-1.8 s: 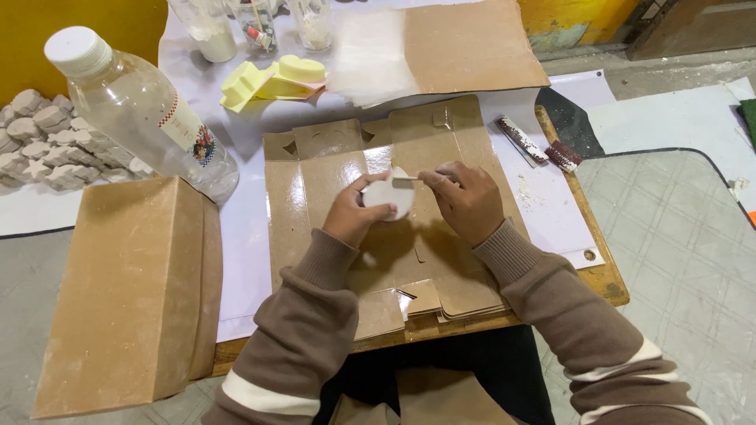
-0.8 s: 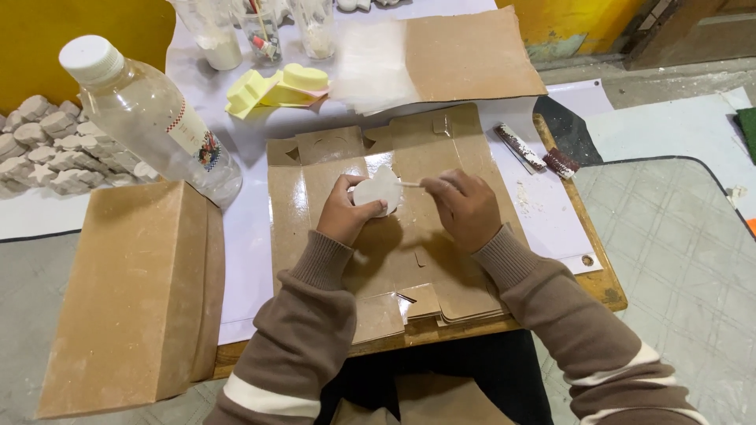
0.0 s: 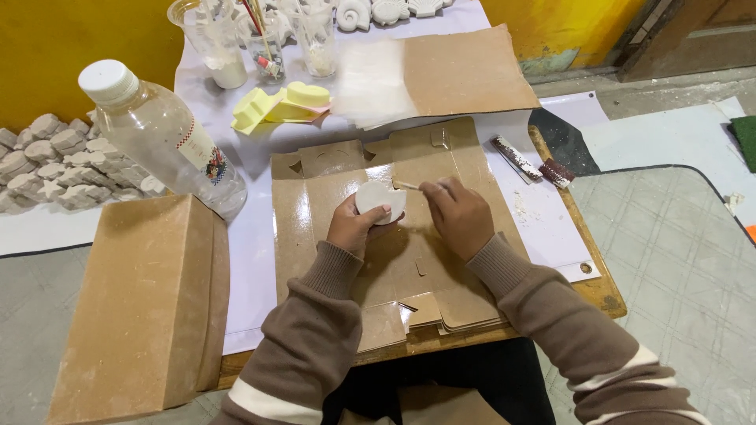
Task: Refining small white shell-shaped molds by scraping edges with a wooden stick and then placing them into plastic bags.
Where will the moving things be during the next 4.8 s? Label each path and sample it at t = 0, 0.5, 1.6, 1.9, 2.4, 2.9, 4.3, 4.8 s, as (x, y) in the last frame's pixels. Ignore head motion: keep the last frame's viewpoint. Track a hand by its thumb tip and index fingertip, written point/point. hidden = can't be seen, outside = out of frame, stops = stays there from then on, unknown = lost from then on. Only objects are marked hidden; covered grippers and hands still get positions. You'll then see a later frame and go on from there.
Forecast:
white shell-shaped plaster mold: (380, 201) (378, 200) (394, 212) (393, 212) (396, 219) (376, 201) (408, 202) (383, 206)
flat wooden stick: (418, 188) (421, 186) (415, 197) (414, 199) (417, 195) (435, 180) (449, 200) (430, 196)
left hand: (390, 207)/(377, 196) (388, 207)/(375, 193) (398, 223)/(382, 193) (399, 224)/(386, 191) (402, 232)/(392, 194) (383, 208)/(367, 183) (387, 199)/(411, 218) (370, 197)/(376, 181)
right hand: (426, 193)/(423, 186) (429, 192)/(426, 187) (425, 197)/(417, 192) (427, 198)/(417, 195) (429, 197)/(418, 191) (442, 188)/(437, 179) (418, 203)/(419, 203) (437, 197)/(431, 189)

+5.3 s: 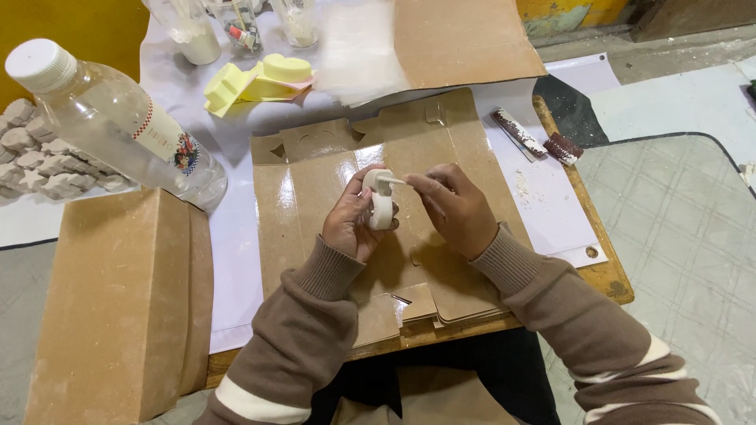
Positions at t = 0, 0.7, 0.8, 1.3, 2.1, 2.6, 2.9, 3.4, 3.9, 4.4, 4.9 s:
white shell-shaped plaster mold: (379, 199) (372, 196) (379, 198) (380, 194) (375, 197) (380, 202) (382, 204) (387, 203) (380, 197) (385, 200) (413, 193)
flat wooden stick: (403, 182) (399, 197) (398, 193) (397, 198) (388, 207) (388, 205) (390, 204) (399, 193) (392, 206) (419, 211) (437, 207)
left hand: (368, 189)/(379, 166) (356, 186)/(367, 168) (369, 195)/(380, 172) (369, 189)/(387, 174) (359, 180)/(388, 185) (363, 182)/(381, 172) (359, 179)/(387, 170) (368, 183)/(389, 176) (357, 173)/(384, 172) (363, 175)/(399, 183) (411, 210)/(390, 163)
right hand: (420, 186)/(407, 178) (411, 199)/(400, 193) (412, 198)/(401, 191) (411, 203)/(399, 195) (407, 210)/(391, 202) (408, 210)/(390, 202) (407, 208)/(390, 199) (415, 196)/(401, 189) (413, 206)/(394, 199) (407, 216)/(404, 183) (406, 213)/(425, 145)

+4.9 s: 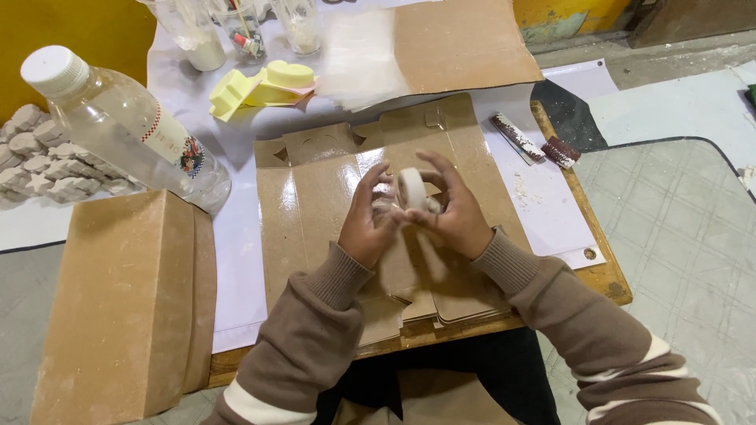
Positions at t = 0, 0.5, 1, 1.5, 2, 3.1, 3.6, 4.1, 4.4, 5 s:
white shell-shaped plaster mold: (411, 192) (403, 196) (401, 196) (398, 193) (397, 193) (395, 200) (392, 198) (388, 195) (383, 189) (376, 185)
flat wooden stick: (435, 207) (431, 168) (417, 177) (412, 183) (411, 184) (406, 186) (404, 189) (403, 192) stops
left hand: (410, 209)/(389, 164) (417, 226)/(392, 166) (415, 226)/(390, 168) (411, 221)/(385, 164) (411, 217)/(389, 166) (403, 213)/(383, 164) (398, 215)/(382, 166) (392, 208)/(374, 162) (390, 210)/(369, 159) (383, 201)/(366, 160)
right hand: (404, 213)/(423, 147) (436, 174)/(425, 161) (427, 181)/(415, 172) (426, 185)/(414, 177) (424, 185)/(412, 179) (419, 186)/(408, 182) (418, 190)/(406, 184) (417, 189)/(406, 185) (416, 194)/(404, 191) (415, 193)/(403, 191)

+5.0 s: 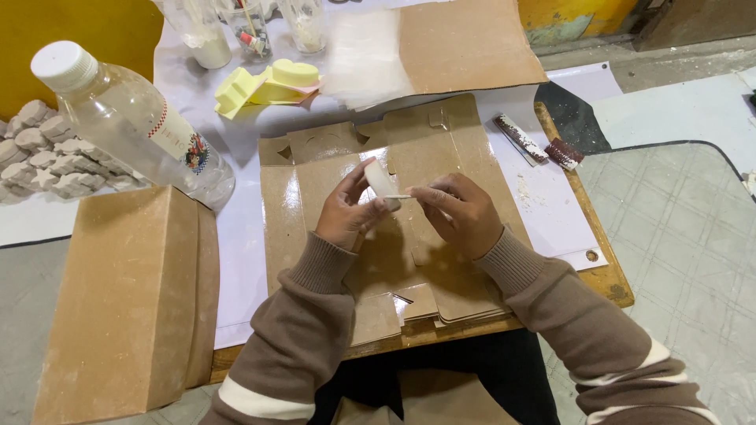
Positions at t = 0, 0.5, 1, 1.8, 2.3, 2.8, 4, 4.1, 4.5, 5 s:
white shell-shaped plaster mold: (382, 185) (407, 208) (413, 200) (404, 202) (399, 198) (392, 191) (386, 184) (391, 186) (391, 187) (395, 191)
flat wooden stick: (409, 197) (433, 206) (449, 201) (417, 176) (412, 181) (411, 192) (407, 196) (409, 190) (408, 192) (409, 198)
left hand: (388, 202)/(371, 161) (401, 209)/(399, 186) (419, 224)/(404, 171) (405, 207)/(391, 171) (403, 203)/(391, 169) (398, 204)/(381, 161) (397, 208)/(372, 155) (402, 215)/(377, 156) (397, 208)/(378, 160) (393, 205)/(384, 165)
right hand: (421, 193)/(408, 191) (400, 230)/(398, 180) (411, 204)/(409, 175) (432, 176)/(421, 169) (429, 180)/(419, 174) (424, 193)/(414, 187) (421, 195)/(408, 190) (424, 191)/(412, 186) (421, 193)/(411, 189) (422, 199)/(413, 192)

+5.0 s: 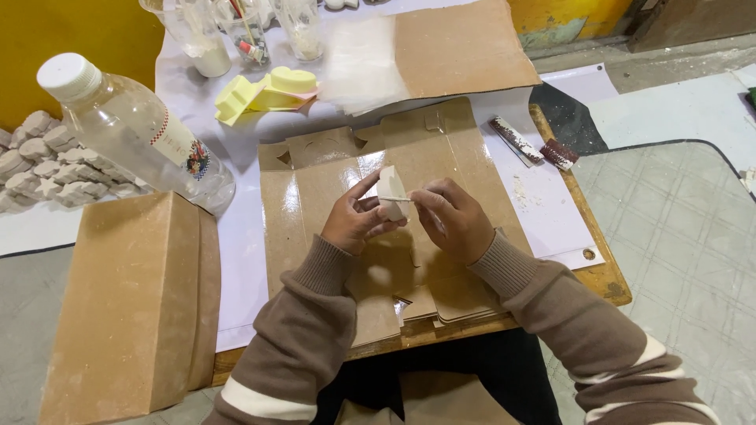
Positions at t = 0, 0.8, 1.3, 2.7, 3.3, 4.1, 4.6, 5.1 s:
white shell-shaped plaster mold: (392, 195) (393, 195) (401, 203) (403, 209) (368, 181) (389, 201) (372, 187) (377, 189)
flat wooden stick: (406, 201) (433, 223) (437, 211) (448, 205) (447, 172) (450, 178) stops
left hand: (391, 208)/(382, 169) (392, 207)/(375, 171) (402, 219)/(386, 175) (409, 244)/(395, 173) (372, 205)/(352, 152) (361, 189)/(383, 171) (336, 182)/(361, 165) (343, 188)/(365, 166)
right hand: (419, 202)/(410, 195) (420, 227)/(408, 184) (428, 212)/(399, 179) (429, 200)/(422, 155) (423, 173)/(444, 136) (398, 223)/(392, 164) (396, 256)/(366, 226) (384, 229)/(372, 191)

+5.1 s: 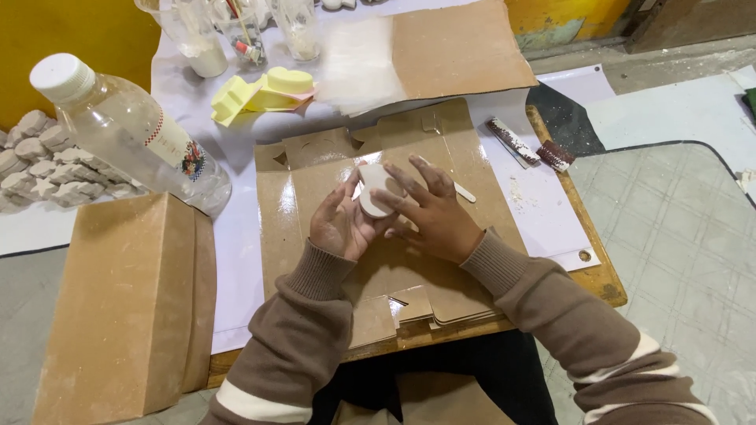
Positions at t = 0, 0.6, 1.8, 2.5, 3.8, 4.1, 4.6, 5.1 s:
white shell-shaped plaster mold: (376, 191) (398, 199) (391, 199) (383, 201) (378, 210) (379, 215) (366, 206) (368, 202)
left hand: (342, 191)/(364, 169) (385, 207)/(372, 168) (379, 202)/(382, 179) (372, 199)/(382, 191) (371, 199)/(370, 193) (373, 198)/(373, 190) (351, 183)/(356, 188) (351, 182)/(358, 190)
right hand: (383, 232)/(371, 194) (392, 230)/(384, 186) (414, 236)/(401, 178) (416, 246)/(391, 204) (414, 246)/(382, 205) (407, 241)/(380, 195) (392, 275)/(370, 249) (387, 258)/(371, 229)

